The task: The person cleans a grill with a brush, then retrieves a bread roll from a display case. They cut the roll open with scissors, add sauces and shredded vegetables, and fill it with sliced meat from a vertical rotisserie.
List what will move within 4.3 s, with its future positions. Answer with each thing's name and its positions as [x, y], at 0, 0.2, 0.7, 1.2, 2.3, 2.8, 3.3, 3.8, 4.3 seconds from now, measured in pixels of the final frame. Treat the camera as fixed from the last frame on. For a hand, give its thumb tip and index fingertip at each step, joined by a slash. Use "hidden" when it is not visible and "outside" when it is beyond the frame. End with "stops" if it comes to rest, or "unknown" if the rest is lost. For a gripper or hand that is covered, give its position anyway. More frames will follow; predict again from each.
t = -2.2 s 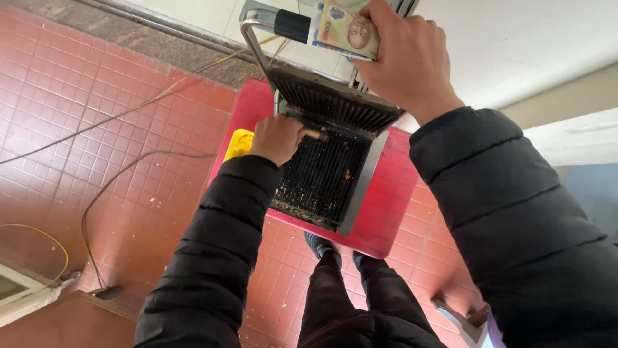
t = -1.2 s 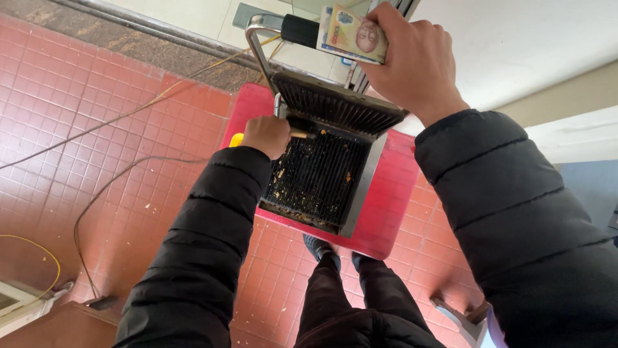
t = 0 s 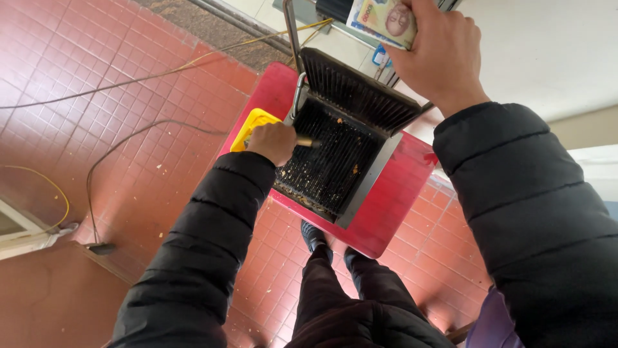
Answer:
wooden-handled cleaning brush: [305, 142] [292, 166] [288, 169] [282, 186] [322, 116] [335, 125] [324, 143] [352, 132] [356, 130]
left hand: [286, 140]/[284, 143] [280, 164]/[277, 168] [271, 168]/[290, 168] [266, 177]/[267, 179] [316, 127]/[314, 132] [322, 128]/[321, 130] [312, 131]/[309, 133] [345, 139]/[344, 143] [349, 141]/[348, 142]
right hand: [388, 39]/[404, 10] [382, 41]/[403, 12] [376, 44]/[401, 16] [375, 46]/[401, 18] [383, 50]/[404, 15] [380, 53]/[402, 15] [384, 43]/[406, 18] [389, 42]/[403, 13] [386, 49]/[398, 16]

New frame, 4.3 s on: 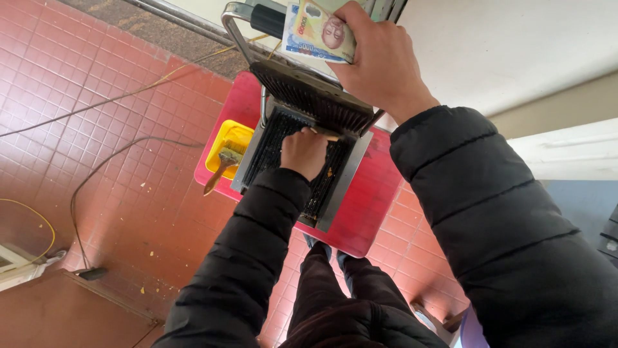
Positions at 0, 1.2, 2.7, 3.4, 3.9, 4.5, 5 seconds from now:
wooden-handled cleaning brush: [323, 134] [342, 148] [338, 138] [323, 177] [317, 185] [311, 194] [283, 176]
folded banknotes: [320, 32] [318, 34] [317, 37] [314, 44] [311, 47] [316, 42] [321, 41]
left hand: [318, 145]/[317, 147] [324, 153]/[328, 157] [333, 146]/[337, 153] [314, 181]/[316, 183] [305, 224]/[304, 229] [303, 205]/[302, 211] [261, 184]/[269, 168]

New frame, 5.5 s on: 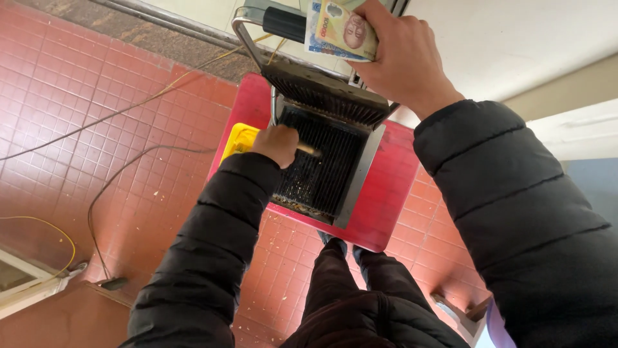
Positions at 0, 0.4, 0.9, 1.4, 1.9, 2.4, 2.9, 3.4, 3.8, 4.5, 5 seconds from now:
wooden-handled cleaning brush: [305, 149] [303, 132] [292, 155] [286, 161] [271, 206] [311, 144] [317, 164] [311, 176] [303, 204] [298, 187] [307, 162]
folded banknotes: [342, 30] [343, 32] [340, 36] [337, 44] [335, 41] [340, 34] stops
left hand: [288, 149]/[289, 148] [286, 135]/[307, 135] [281, 163]/[280, 167] [274, 166]/[291, 161] [255, 197]/[256, 196] [295, 144]/[326, 144] [307, 152]/[307, 155] [298, 179]/[295, 184] [289, 198]/[290, 199] [284, 188]/[293, 189] [303, 168]/[295, 175]
right hand: [344, 54]/[355, 21] [343, 57]/[353, 20] [344, 60]/[352, 24] [341, 67]/[350, 33] [340, 62]/[350, 29] [342, 58]/[354, 22] [344, 60]/[355, 24] [337, 61]/[350, 23] [335, 60]/[349, 19] [335, 61]/[352, 23] [337, 59]/[351, 15]

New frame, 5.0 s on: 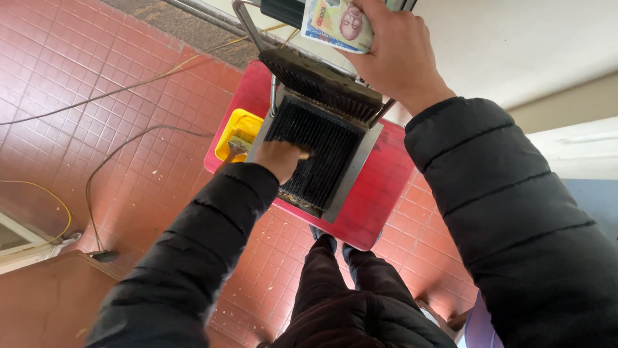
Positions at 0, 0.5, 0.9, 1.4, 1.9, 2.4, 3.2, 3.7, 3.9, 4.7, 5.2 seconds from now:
wooden-handled cleaning brush: [301, 153] [335, 131] [316, 165] [295, 203] [322, 165] [309, 124] [269, 165] [283, 127] [255, 200] [283, 167] [300, 165]
folded banknotes: [338, 22] [338, 24] [337, 23] [332, 24] [335, 23] [342, 22] [345, 25] stops
left hand: [296, 158]/[288, 164] [319, 141]/[327, 141] [292, 196]/[288, 204] [284, 212]/[300, 214] [313, 184]/[315, 185] [299, 134]/[300, 136] [252, 178]/[259, 173] [272, 137]/[276, 129] [241, 197]/[239, 202] [265, 163]/[293, 170] [268, 193]/[267, 198]
right hand: [335, 49]/[351, 5] [336, 53]/[356, 13] [334, 50]/[355, 10] [328, 54]/[349, 14] [330, 51]/[350, 16] [337, 48]/[358, 16] [341, 48]/[357, 16] [345, 44]/[361, 18] [344, 48]/[359, 18] [342, 45]/[361, 22] [341, 47]/[362, 27]

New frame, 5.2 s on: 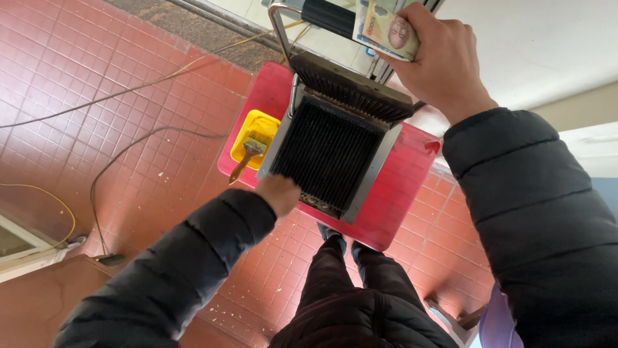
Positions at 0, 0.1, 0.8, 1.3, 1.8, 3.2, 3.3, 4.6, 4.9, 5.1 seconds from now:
wooden-handled cleaning brush: [321, 167] [324, 167] [346, 151] [315, 189] [268, 216] [376, 213] [377, 210] hidden hidden hidden
folded banknotes: [386, 29] [387, 31] [387, 29] [387, 30] [389, 32] hidden hidden hidden hidden [79, 210]
left hand: [288, 195]/[287, 201] [310, 163]/[333, 171] [331, 159]/[339, 165] [297, 185]/[316, 191] [258, 199]/[264, 200] [368, 245]/[374, 214] [368, 252]/[371, 214] outside/[183, 347] [116, 337]/[113, 321] outside

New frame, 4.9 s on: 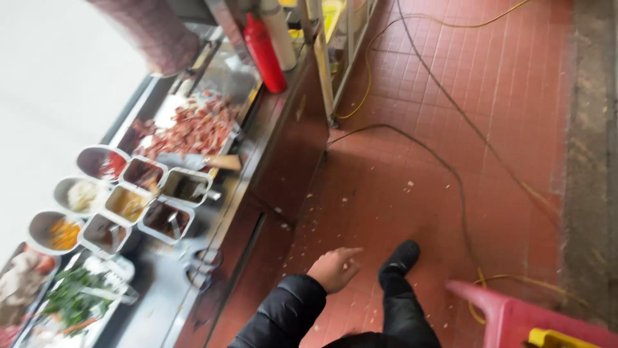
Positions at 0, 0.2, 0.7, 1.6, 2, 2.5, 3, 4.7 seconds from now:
folded banknotes: hidden [461, 199] [407, 58] outside outside outside outside hidden
left hand: [360, 265]/[364, 250] [414, 182]/[418, 148] [396, 57]/[400, 48] outside outside outside outside/[419, 2] unknown

